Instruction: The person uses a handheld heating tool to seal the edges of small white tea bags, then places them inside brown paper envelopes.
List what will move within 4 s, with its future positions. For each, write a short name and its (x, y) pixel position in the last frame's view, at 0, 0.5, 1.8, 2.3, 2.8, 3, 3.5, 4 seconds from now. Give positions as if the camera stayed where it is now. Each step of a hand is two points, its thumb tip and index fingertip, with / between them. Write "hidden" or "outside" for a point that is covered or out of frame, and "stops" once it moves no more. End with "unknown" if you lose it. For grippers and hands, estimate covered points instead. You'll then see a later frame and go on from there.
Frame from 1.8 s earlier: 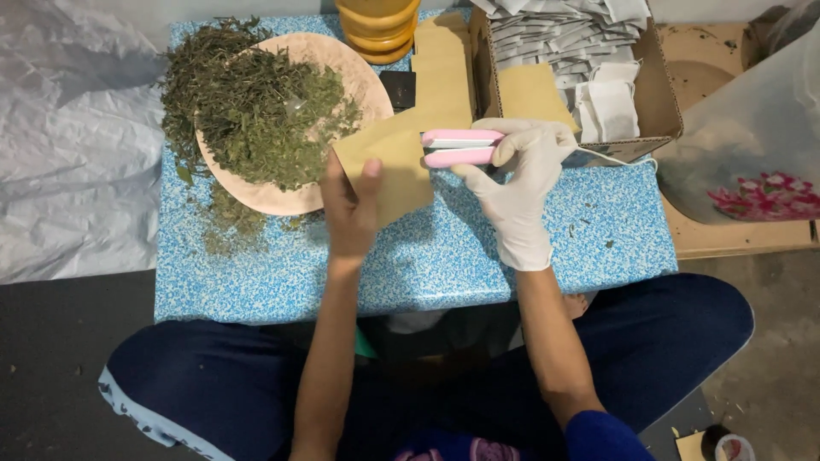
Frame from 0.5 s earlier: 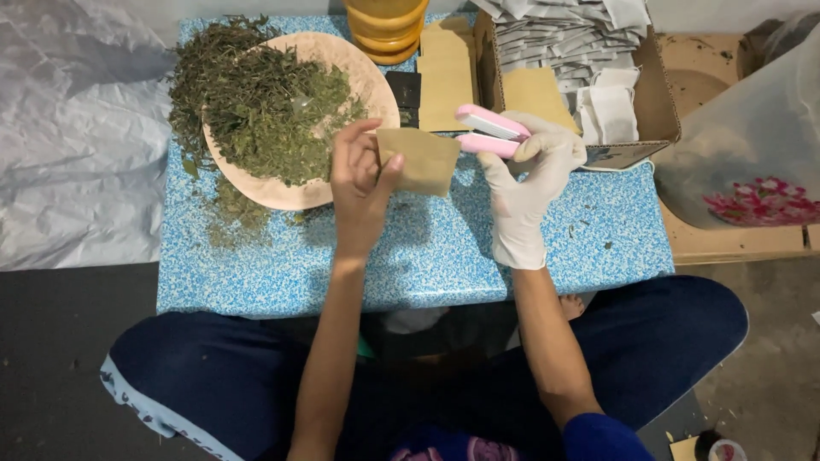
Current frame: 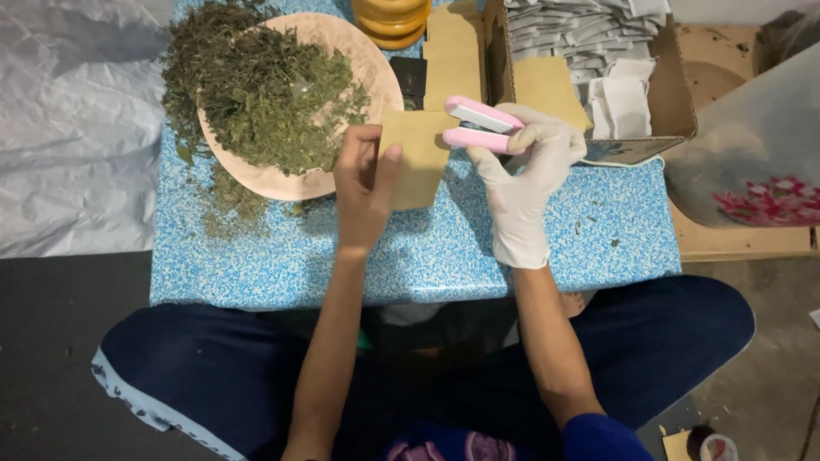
pink handheld heat sealer: (484, 128) (483, 127) (461, 153) (460, 152) (457, 158) stops
brown paper envelope: (414, 159) (420, 162) (434, 178) stops
left hand: (395, 145)/(392, 142) (410, 155)/(397, 147) (437, 171)/(424, 133) (430, 168)/(442, 139) (439, 172)/(444, 144) (441, 172)/(444, 143) (444, 169)/(447, 135) (443, 170)/(446, 136)
right hand: (462, 133)/(513, 146) (462, 141)/(509, 143) (432, 174)/(481, 128) (433, 171)/(475, 132) (426, 170)/(474, 141) (427, 176)/(477, 129) (432, 171)/(488, 108) (432, 169)/(484, 110)

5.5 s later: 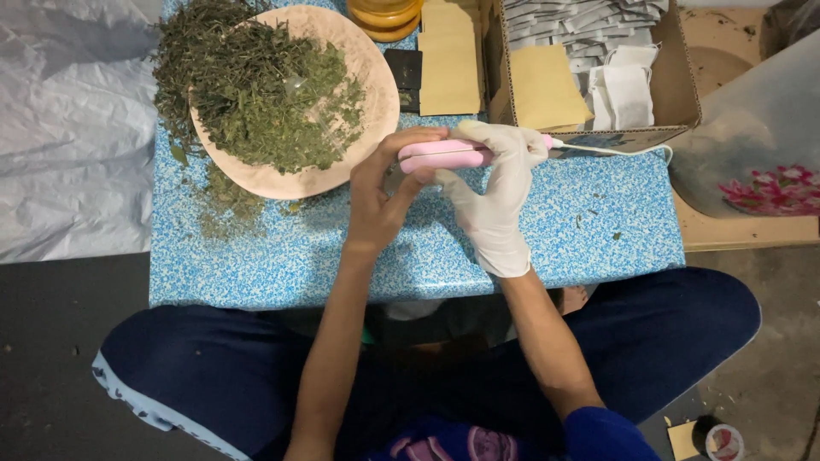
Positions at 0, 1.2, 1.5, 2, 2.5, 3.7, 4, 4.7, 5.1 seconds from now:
pink handheld heat sealer: (447, 155) (460, 152) (463, 152) (461, 151) (462, 148) (468, 142) (471, 139) (480, 134) (482, 132)
brown paper envelope: (430, 183) (432, 178) (434, 178) (430, 176) (428, 175) (421, 171) (415, 168) (409, 161) (404, 162)
left hand: (439, 170)/(440, 138) (433, 155)/(425, 159) (432, 155)/(422, 162) (427, 153)/(416, 164) (427, 152)/(414, 162) (419, 149)/(404, 161) (413, 148)/(400, 162) (405, 145)/(394, 160) (400, 146)/(390, 155)
right hand: (424, 164)/(464, 124) (436, 168)/(480, 141) (437, 167)/(484, 144) (437, 158)/(481, 150) (446, 157)/(484, 162) (448, 145)/(497, 152) (450, 142)/(500, 155) (460, 132)/(509, 151) (464, 131)/(513, 149)

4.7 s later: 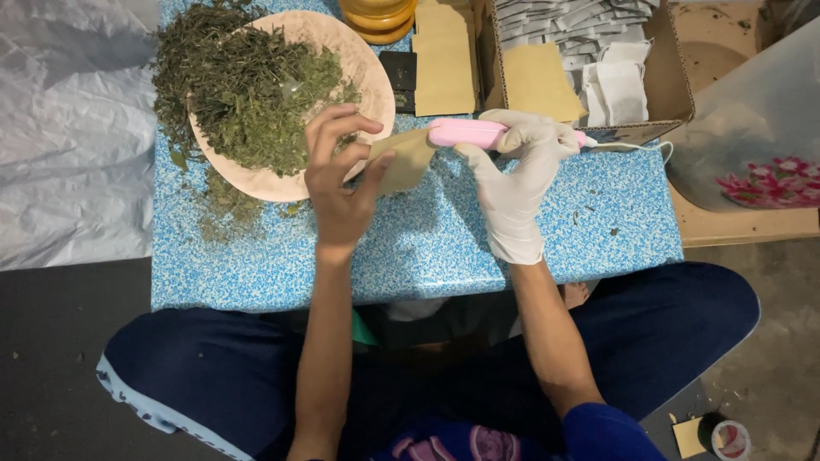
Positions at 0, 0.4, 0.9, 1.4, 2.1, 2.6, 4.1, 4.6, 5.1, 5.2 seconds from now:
pink handheld heat sealer: (470, 133) (473, 131) (458, 140) (445, 148) (449, 146) (469, 128) (446, 141) (438, 141) (433, 153) (437, 155)
brown paper envelope: (401, 161) (397, 162) (377, 158) (393, 153) (412, 175) (394, 161) (401, 169) (402, 169) (402, 179) (407, 180)
left hand: (397, 146)/(387, 161) (392, 147)/(383, 156) (364, 142)/(364, 151) (403, 172)/(398, 157) (401, 179)/(402, 163) (373, 149)/(339, 121) (381, 144)/(394, 149) (384, 142)/(396, 148) (385, 149)/(382, 153) (385, 154)/(386, 157)
right hand: (451, 132)/(500, 150) (455, 131)/(503, 147) (442, 142)/(486, 154) (425, 157)/(469, 159) (428, 154)/(471, 159) (453, 135)/(489, 149) (427, 154)/(465, 155) (424, 157)/(462, 154) (416, 168)/(459, 163) (423, 165)/(464, 168)

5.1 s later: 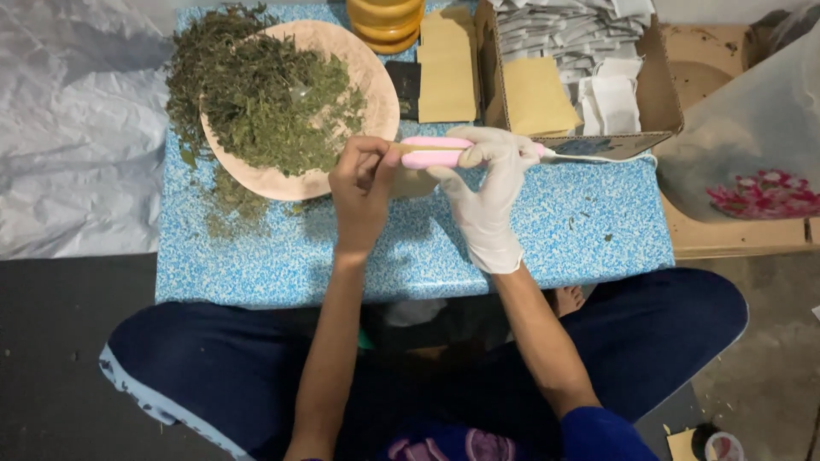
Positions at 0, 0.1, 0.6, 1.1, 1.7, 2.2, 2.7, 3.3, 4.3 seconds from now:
left hand: (396, 148)/(393, 152) (396, 152)/(396, 156) (419, 165)/(415, 175) (420, 164)/(416, 170) (421, 169)/(422, 165) (426, 181)/(424, 143) (425, 175)/(431, 150) (437, 176)/(434, 148) (420, 162)/(438, 159)

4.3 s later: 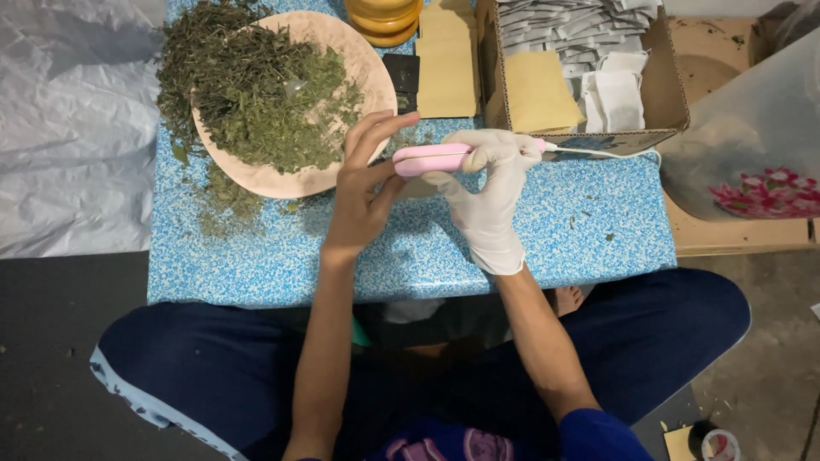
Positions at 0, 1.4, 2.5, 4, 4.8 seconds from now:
pink handheld heat sealer: (437, 159) (449, 154) (458, 148) (467, 143) (484, 133)
brown paper envelope: (418, 186) (415, 178) (408, 173) (396, 168) (374, 158)
left hand: (417, 162)/(436, 158) (414, 160)/(427, 162) (406, 158)/(418, 165) (387, 155)/(405, 158) (354, 141)/(375, 133)
right hand: (420, 172)/(466, 167) (427, 157)/(482, 164) (437, 151)/(491, 163) (447, 150)/(505, 164) (470, 134)/(516, 158)

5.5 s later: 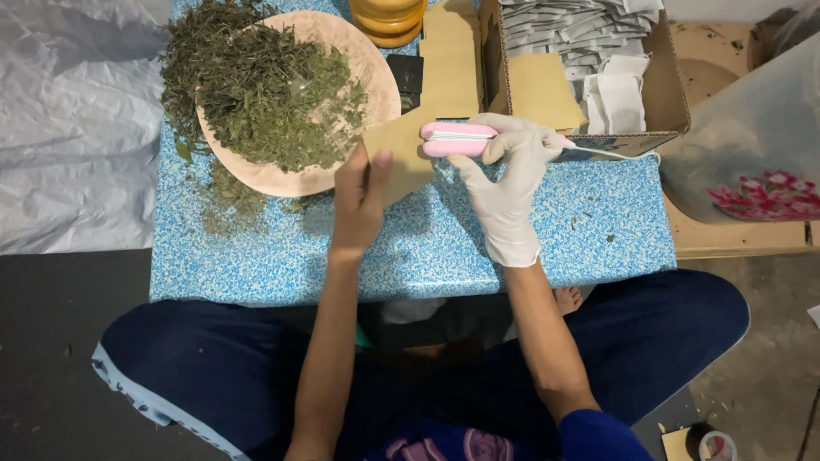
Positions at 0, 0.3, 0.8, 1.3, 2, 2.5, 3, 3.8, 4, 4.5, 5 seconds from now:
pink handheld heat sealer: (460, 140) (457, 141) (452, 147) (478, 129) (449, 146) (448, 150) (451, 151) (453, 147) (453, 148) (457, 141) (457, 140)
brown paper envelope: (400, 154) (419, 154) (427, 169) (407, 164) (406, 170) (414, 174) (415, 171) (409, 170) (408, 169) (413, 164) (422, 169)
left hand: (381, 158)/(399, 160) (415, 162)/(422, 133) (427, 163)/(415, 154) (396, 153)/(364, 149) (393, 150)/(395, 151) (406, 150)/(401, 151) (403, 151)/(402, 147) (410, 257)/(415, 207) (406, 250)/(408, 196) (391, 189)/(392, 129) (421, 156)/(430, 163)
right hand: (445, 147)/(490, 163) (439, 151)/(486, 162) (438, 152)/(479, 164) (468, 136)/(499, 160) (434, 152)/(475, 167) (434, 155)/(475, 166) (432, 157)/(477, 168) (434, 156)/(486, 162) (436, 155)/(484, 163) (438, 146)/(487, 159) (437, 148)/(484, 162)

